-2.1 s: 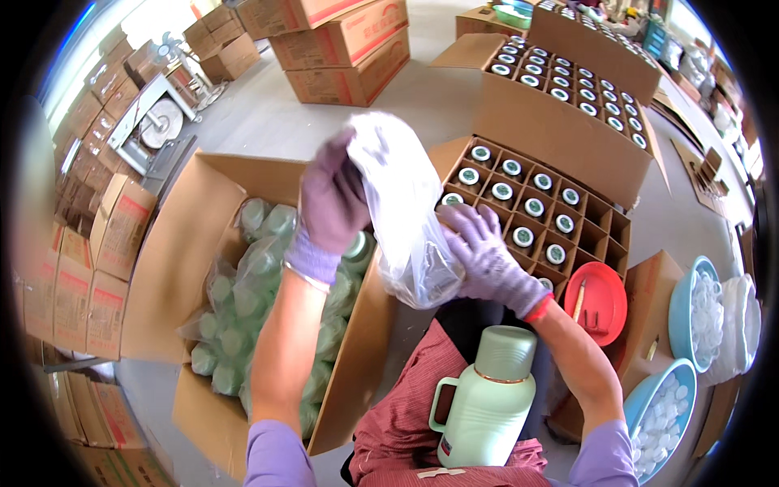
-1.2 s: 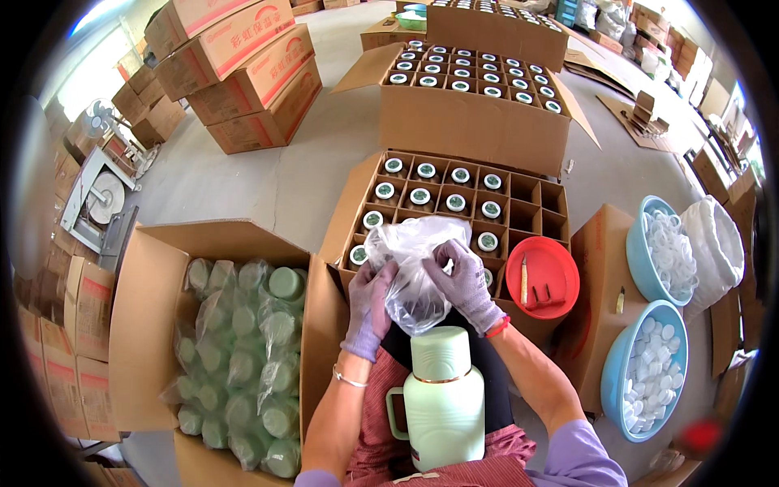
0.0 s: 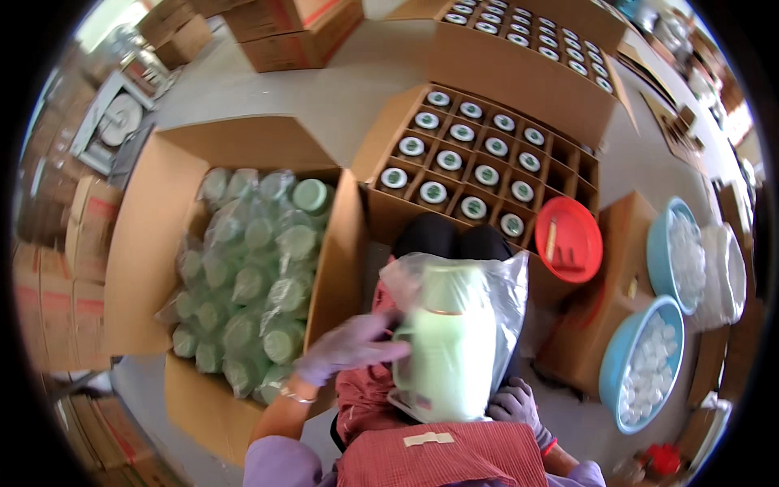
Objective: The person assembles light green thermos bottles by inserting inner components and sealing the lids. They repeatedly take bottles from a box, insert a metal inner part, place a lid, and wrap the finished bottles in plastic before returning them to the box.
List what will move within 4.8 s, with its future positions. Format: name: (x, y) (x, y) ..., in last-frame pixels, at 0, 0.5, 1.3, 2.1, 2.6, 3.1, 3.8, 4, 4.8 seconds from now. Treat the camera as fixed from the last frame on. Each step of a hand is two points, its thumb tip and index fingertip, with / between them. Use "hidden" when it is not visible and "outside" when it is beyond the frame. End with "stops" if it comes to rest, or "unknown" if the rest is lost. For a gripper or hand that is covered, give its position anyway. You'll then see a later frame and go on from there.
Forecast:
light green thermos with handle: (450, 347) (213, 241) hidden hidden hidden hidden hidden hidden hidden
clear plastic bag: (460, 326) (223, 242) hidden hidden hidden hidden hidden hidden hidden
light green thermos with handle: (313, 201) (313, 201) (313, 201) (418, 343) (481, 344) (487, 334) (503, 262) (468, 192) (432, 237)
light green cup lid: (310, 196) (310, 196) (310, 196) (391, 258) (489, 292) (549, 213) (585, 233) stops
wooden-handled knife: (551, 237) (551, 237) (551, 237) (551, 237) (551, 237) (557, 225) (564, 208) (536, 257) (465, 335)
left hand: (394, 343)/(400, 321) (220, 290)/(224, 285) (300, 213)/(284, 190) (349, 215)/(389, 196) (460, 315)/(467, 273) (463, 282)/(475, 274) (499, 292)/(466, 185) (469, 279)/(499, 207) (462, 302)/(461, 277)
right hand: (491, 419)/(490, 412) (360, 286)/(340, 268) (393, 255)/(385, 243) (384, 322)/(424, 226) (505, 316)/(499, 273) (545, 220)/(562, 217) (561, 220)/(568, 214) (547, 269)/(541, 240) (475, 339)/(470, 338)

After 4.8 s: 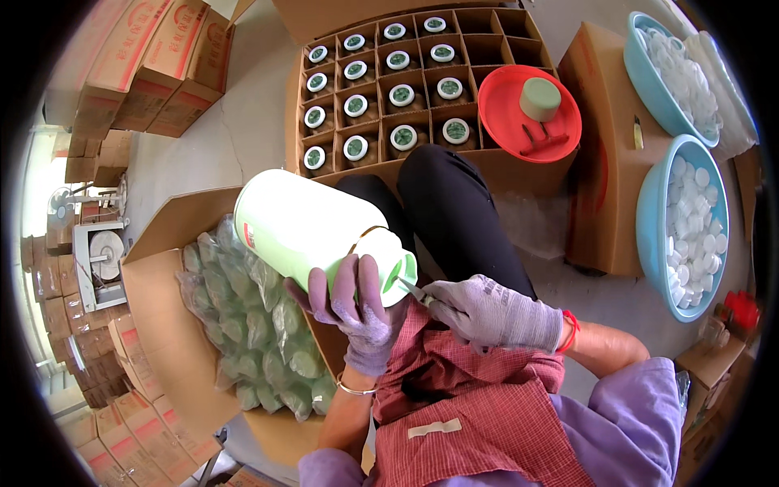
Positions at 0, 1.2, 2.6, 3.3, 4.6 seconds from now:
light green thermos with handle: (316, 231) (309, 228) (359, 284) stops
wooden-handled knife: (428, 300) (377, 310) (520, 112) stops
green threaded base cap: hidden hidden (401, 251) (313, 152) (386, 110)
silver thermos liner: (455, 131) (455, 131) (455, 131) (455, 131) (442, 106)
left hand: (402, 269)/(365, 257) (370, 263)/(322, 253) (294, 297)/(327, 259) (295, 201)/(306, 184) (323, 150)/(340, 137)
right hand: (430, 309)/(430, 305) (379, 317)/(379, 311) (475, 228)/(470, 193) (349, 184)/(308, 131) (444, 114)/(440, 74)

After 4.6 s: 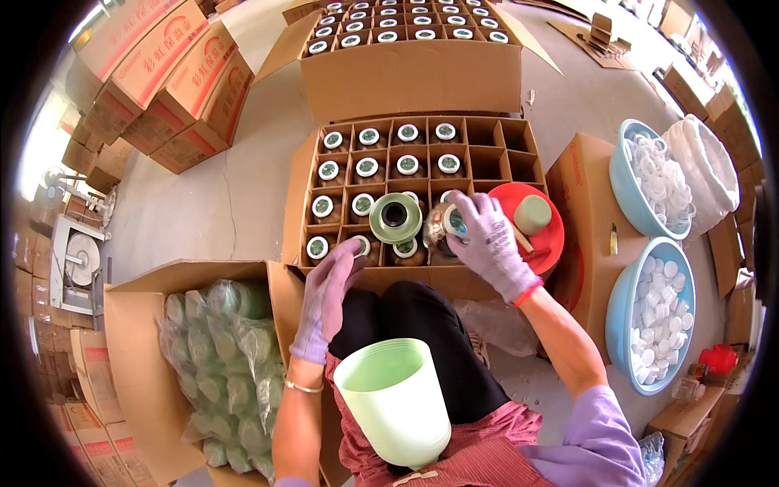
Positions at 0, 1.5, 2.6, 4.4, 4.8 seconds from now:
light green thermos with handle: (396, 402) (336, 420) (398, 390) (437, 409) (461, 418)
green threaded base cap: (396, 217) (396, 217) (367, 213) (443, 370) (490, 395)
silver thermos liner: (449, 226) (343, 408) (396, 381) hidden hidden
left hand: (344, 257)/(356, 243) (307, 420)/(319, 404) (338, 301)/(340, 280) (362, 365)/(374, 338) (436, 408)/(444, 384)
right hand: (449, 234)/(453, 198) (360, 464)/(325, 396) (381, 230)/(361, 209) (436, 386)/(421, 331) (495, 416)/(465, 380)

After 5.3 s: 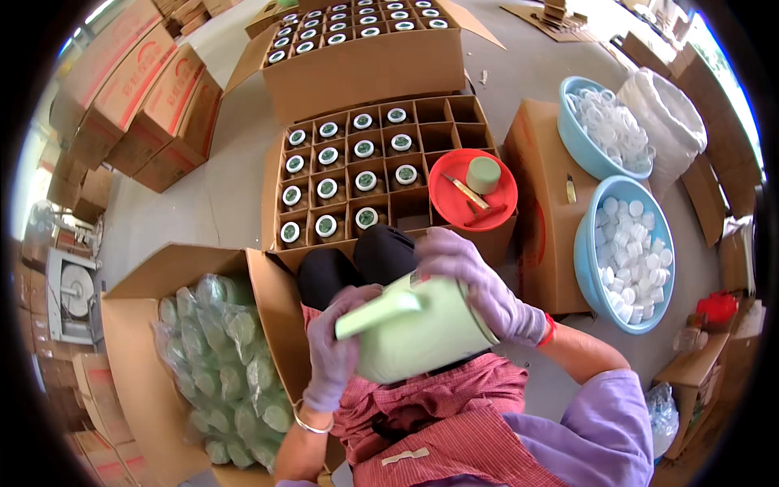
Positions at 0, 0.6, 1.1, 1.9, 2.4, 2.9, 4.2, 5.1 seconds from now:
light green thermos with handle: (420, 326) (416, 316) (401, 286) (334, 315) (337, 337) (369, 327) (326, 281) (314, 249)
green threaded base cap: (477, 304) (471, 283) (464, 258) (363, 295) (376, 329) (396, 277) hidden hidden
red two-pronged wrench: (483, 213) (483, 213) (483, 213) (443, 236) (414, 310) (434, 245) (465, 211) (465, 211)
white stopper: hidden hidden hidden hidden hidden hidden (524, 239) (383, 227)
left hand: (375, 311)/(378, 295) (363, 296)/(375, 284) (364, 292)/(363, 278) (275, 303)/(274, 291) (320, 303)/(321, 304) (307, 333)/(305, 318) (308, 333)/(326, 322) (307, 301)/(319, 288)
right hand: (462, 284)/(430, 256) (465, 258)/(436, 234) (443, 249)/(417, 224) (436, 241)/(431, 237) (411, 335)/(396, 321) (415, 238)/(423, 254) (528, 247)/(546, 205) (474, 187)/(476, 155)

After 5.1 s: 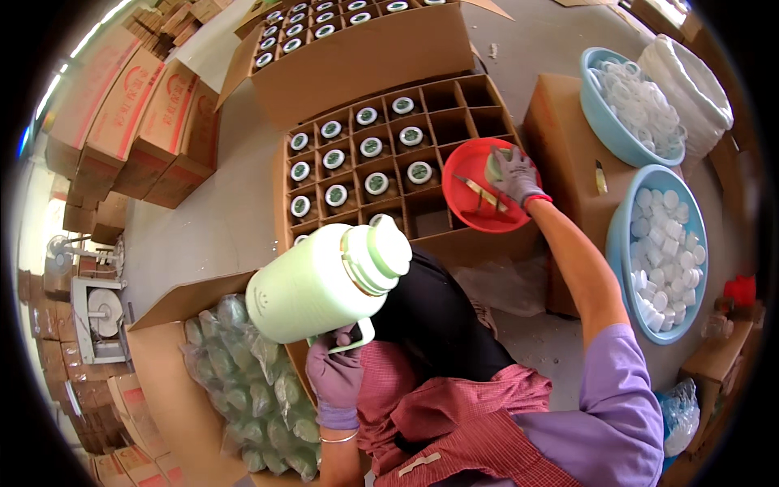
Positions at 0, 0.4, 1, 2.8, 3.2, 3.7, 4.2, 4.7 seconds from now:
light green thermos with handle: (319, 284) (326, 290) (411, 372) (410, 381) (410, 381) (399, 389) (250, 388) (242, 309)
light green cup lid: (500, 167) (407, 287) (397, 309) (391, 323) (391, 323) (382, 329) (222, 403) (229, 366)
clear plastic bag: (234, 310) (234, 310) (234, 310) (309, 229) (377, 287) (410, 360) (266, 385) (240, 307)
left hand: (318, 337)/(329, 324) (317, 343)/(327, 330) (368, 401)/(367, 382) (280, 293)/(279, 272) (346, 383)/(335, 356) (362, 404)/(348, 372) (301, 409)/(299, 400) (273, 309)/(272, 308)
right hand: (491, 181)/(491, 145) (420, 333)/(400, 273) (370, 313)/(359, 286) (386, 213)/(388, 203) (457, 340)/(451, 316) (497, 410)/(493, 406) (296, 370)/(279, 358) (346, 333)/(326, 326)

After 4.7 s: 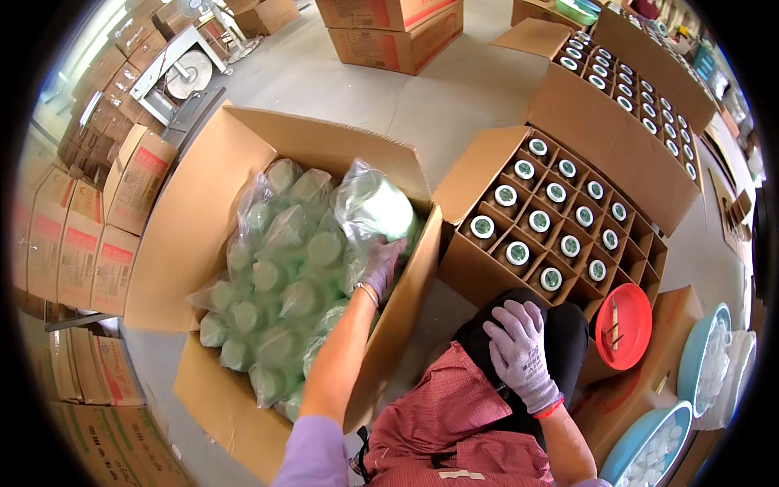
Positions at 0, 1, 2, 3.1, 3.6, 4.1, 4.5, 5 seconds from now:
light green thermos with handle: (377, 213) (405, 221) (405, 221) (405, 221) (405, 221) hidden hidden hidden
light green cup lid: (335, 258) (400, 217) (400, 217) hidden hidden hidden hidden hidden
wooden-handled knife: (615, 321) (615, 321) hidden (618, 395) (551, 412) (539, 448) (545, 457) (538, 454)
clear plastic bag: (372, 207) (402, 217) (402, 217) (402, 217) (402, 217) hidden hidden hidden
light green thermos with handle: (364, 210) (344, 198) (531, 434) (558, 331) (530, 334) (527, 339) (533, 345) (532, 337)
light green cup lid: (350, 197) (331, 180) (640, 320) (646, 340) stops
left hand: (402, 241)/(394, 237) (317, 218)/(313, 208) (504, 368)/(533, 351) (539, 388)/(580, 355) (522, 393)/(546, 386) (525, 395)/(529, 378) (529, 393)/(525, 373) (525, 386)/(522, 365)
right hand: (495, 345)/(491, 326) (496, 343)/(493, 325) (630, 319)/(644, 318) (596, 395)/(608, 369) (532, 415)/(539, 416) (521, 422)/(505, 441) (518, 442)/(518, 440) (520, 423)/(500, 434)

